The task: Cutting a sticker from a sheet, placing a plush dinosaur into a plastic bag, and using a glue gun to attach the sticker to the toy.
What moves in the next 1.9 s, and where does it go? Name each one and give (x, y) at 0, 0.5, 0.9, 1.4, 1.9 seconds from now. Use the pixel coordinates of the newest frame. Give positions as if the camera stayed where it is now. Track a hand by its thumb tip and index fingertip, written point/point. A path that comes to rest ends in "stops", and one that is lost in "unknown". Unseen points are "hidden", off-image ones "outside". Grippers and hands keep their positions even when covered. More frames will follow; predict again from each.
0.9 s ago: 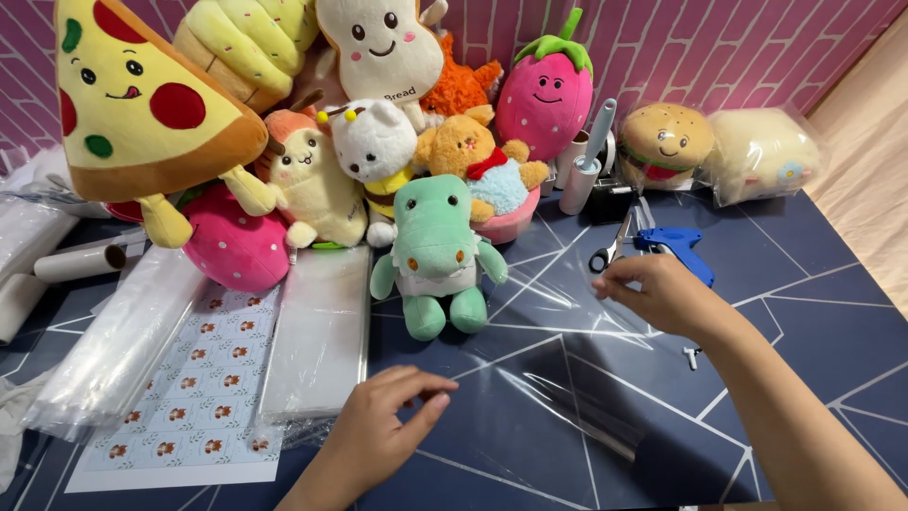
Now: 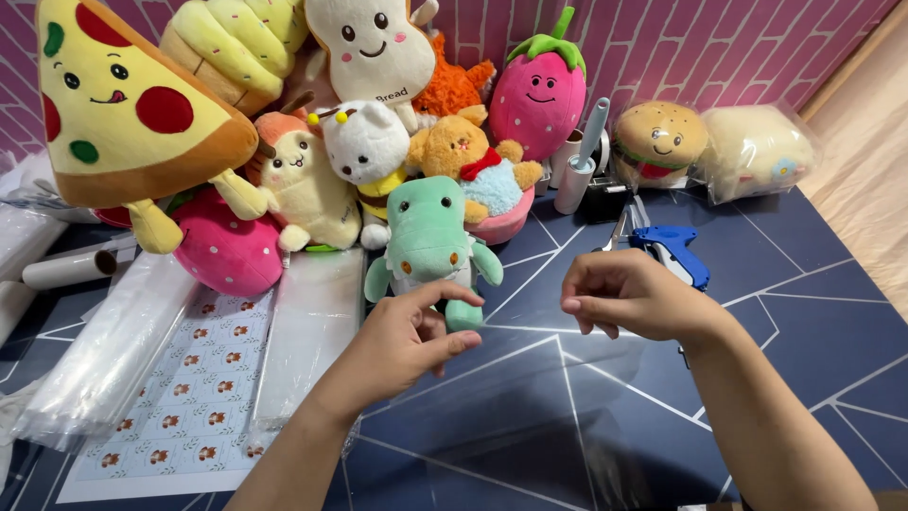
clear plastic bag: (596, 397) (486, 419) stops
left hand: (480, 335)/(480, 330) (446, 373)/(431, 375) (430, 381)/(419, 388) (416, 374)/(421, 402) (433, 360)/(428, 388)
right hand: (563, 311)/(570, 317) (497, 337)/(515, 362) (506, 331)/(510, 357) (508, 360)/(513, 388) (548, 335)/(544, 358)

